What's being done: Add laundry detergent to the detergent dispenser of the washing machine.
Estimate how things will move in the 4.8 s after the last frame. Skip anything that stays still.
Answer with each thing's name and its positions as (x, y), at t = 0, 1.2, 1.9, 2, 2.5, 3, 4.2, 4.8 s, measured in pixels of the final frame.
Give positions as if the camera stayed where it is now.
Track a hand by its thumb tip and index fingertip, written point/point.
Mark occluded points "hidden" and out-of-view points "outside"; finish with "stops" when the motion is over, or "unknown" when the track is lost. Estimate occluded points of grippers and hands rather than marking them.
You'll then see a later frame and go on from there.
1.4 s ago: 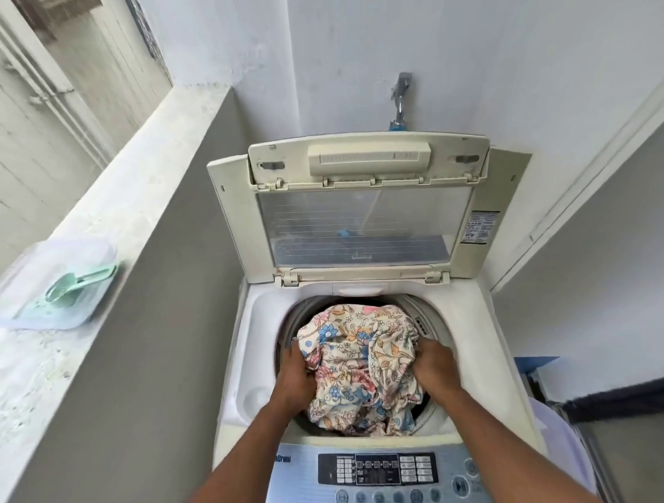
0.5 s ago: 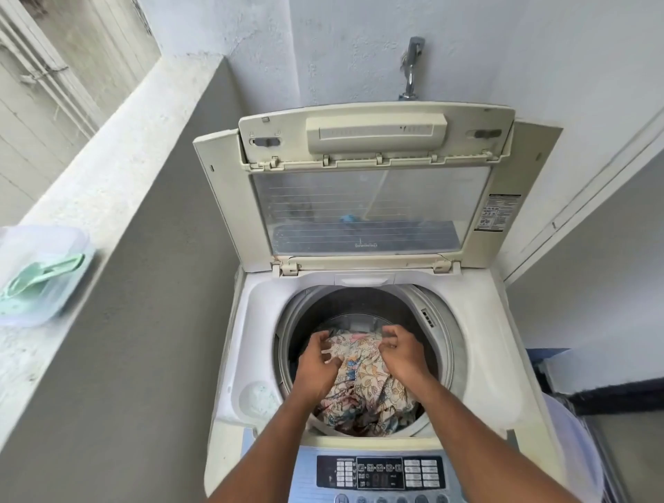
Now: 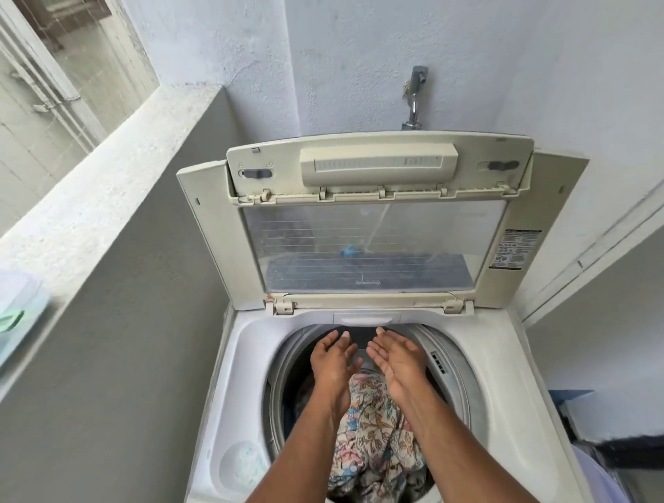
white detergent dispenser drawer: (367, 319) (368, 328) (371, 339) stops
clear plastic detergent container: (15, 313) (15, 313) (15, 313) (15, 313) (15, 313) (15, 313) (29, 298) (26, 301)
left hand: (348, 341)/(342, 336) (359, 348)/(355, 348) (335, 370)/(328, 366) (332, 375)/(327, 370) (164, 335)/(130, 323) outside outside outside
right hand: (374, 340)/(380, 337) (369, 348)/(372, 344) (380, 364)/(400, 359) (379, 368)/(398, 361) (244, 327)/(260, 301) outside outside outside

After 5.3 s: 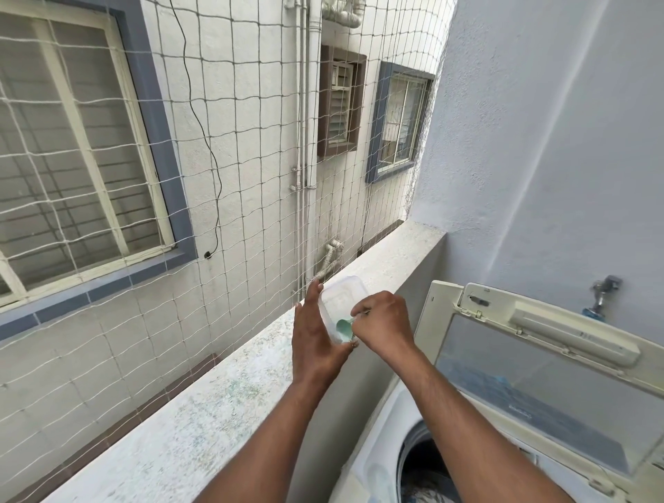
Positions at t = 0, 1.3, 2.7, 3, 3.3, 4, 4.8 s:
green plastic scoop: (348, 328) (394, 313) (546, 455) (539, 465) (529, 455) (518, 442) (490, 373)
left hand: (361, 336)/(316, 279) (368, 330)/(310, 290) (496, 451)/(476, 402) (509, 481)/(487, 426) (507, 497)/(490, 436) (505, 497)/(486, 433) (476, 397)/(446, 357)
right hand: (364, 320)/(352, 316) (411, 318)/(410, 313) (564, 471)/(567, 465) (552, 479)/(557, 475) (537, 467)/(542, 458) (517, 490)/(518, 466) (500, 385)/(508, 384)

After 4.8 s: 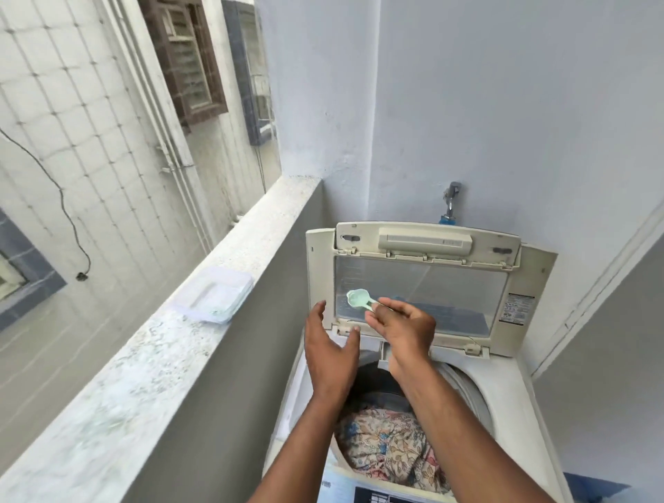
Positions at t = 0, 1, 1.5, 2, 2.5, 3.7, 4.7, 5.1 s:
white detergent dispenser drawer: (385, 355) (385, 355) (385, 355) (385, 355) (385, 355) (385, 355) (405, 346) (404, 346)
green plastic scoop: (363, 301) (222, 295) (214, 297) (222, 295) stops
left hand: (355, 327)/(324, 301) (229, 309)/(161, 283) (228, 300)/(160, 278) (247, 304)/(197, 268) (330, 313)/(300, 272) (395, 369)/(376, 342) (390, 343)/(382, 346) (389, 344)/(382, 346)
right hand: (373, 308)/(379, 305) (232, 292)/(240, 288) (223, 294)/(231, 290) (261, 270)/(272, 275) (358, 282)/(370, 281) (430, 367)/(445, 357) (417, 354)/(429, 352) (420, 354)/(425, 353)

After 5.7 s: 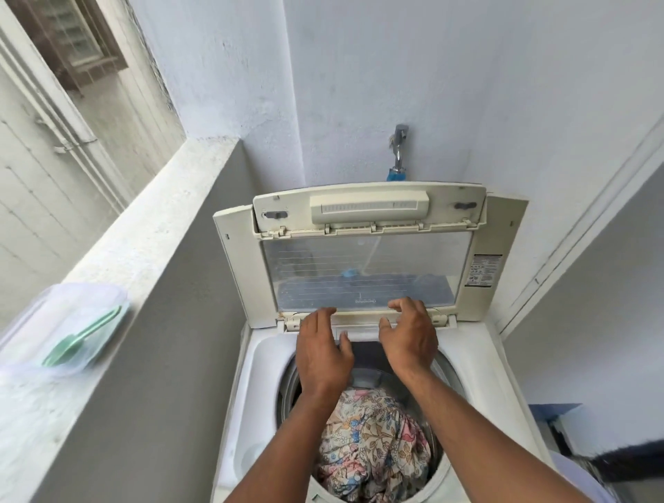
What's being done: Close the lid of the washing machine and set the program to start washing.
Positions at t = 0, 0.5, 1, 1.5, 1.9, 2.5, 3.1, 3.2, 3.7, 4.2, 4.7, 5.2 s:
washing machine lid with window: (367, 260) (367, 260) (367, 260) (367, 271) (373, 298) (377, 348) (377, 388) (377, 391) (373, 392) stops
left hand: (345, 334)/(335, 311) (353, 254)/(334, 201) (356, 227)/(339, 170) (354, 240)/(347, 200) (354, 308)/(354, 259) (361, 420)/(368, 382) outside/(375, 468) outside/(374, 478) outside/(366, 497) outside outside/(315, 489) outside
right hand: (381, 320)/(392, 306) (385, 234)/(399, 199) (391, 225)/(398, 174) (378, 241)/(392, 195) (380, 311)/(383, 259) (398, 422)/(386, 374) outside/(397, 499) outside outside outside/(387, 502) outside/(398, 489) outside

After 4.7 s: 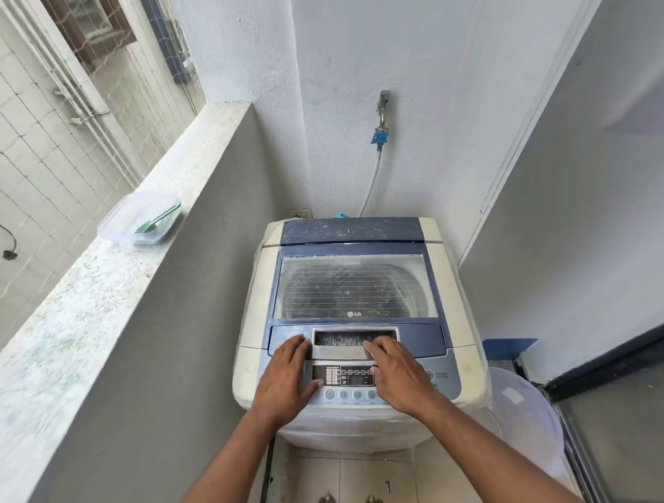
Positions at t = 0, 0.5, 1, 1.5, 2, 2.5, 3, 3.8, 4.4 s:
left hand: (324, 378)/(308, 337) (312, 406)/(288, 346) (308, 402)/(285, 351) (314, 403)/(287, 354) stops
right hand: (376, 368)/(366, 342) (416, 403)/(416, 375) (429, 420)/(431, 378) (446, 434)/(433, 376) (439, 434)/(431, 376) (439, 446)/(431, 378) (435, 446)/(431, 379) (445, 435)/(432, 374) (397, 452)/(389, 393)

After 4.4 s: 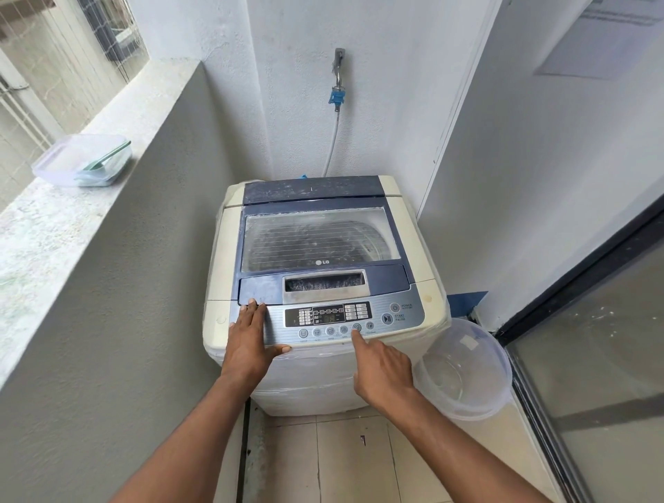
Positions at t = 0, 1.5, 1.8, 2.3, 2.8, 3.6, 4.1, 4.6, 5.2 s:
left hand: (289, 345)/(260, 301) (290, 345)/(259, 302) (289, 345)/(259, 302) (290, 345)/(259, 302) (320, 337)/(302, 287) (325, 337)/(307, 292) (326, 336)/(306, 290) (305, 338)/(275, 290) (304, 342)/(274, 294)
right hand: (370, 371)/(360, 323) (320, 347)/(308, 335) (315, 359)/(302, 341) (323, 360)/(321, 327) (324, 334)/(338, 297) (328, 334)/(341, 296) (328, 334)/(340, 296) (365, 328)/(369, 300) (394, 351)/(392, 320)

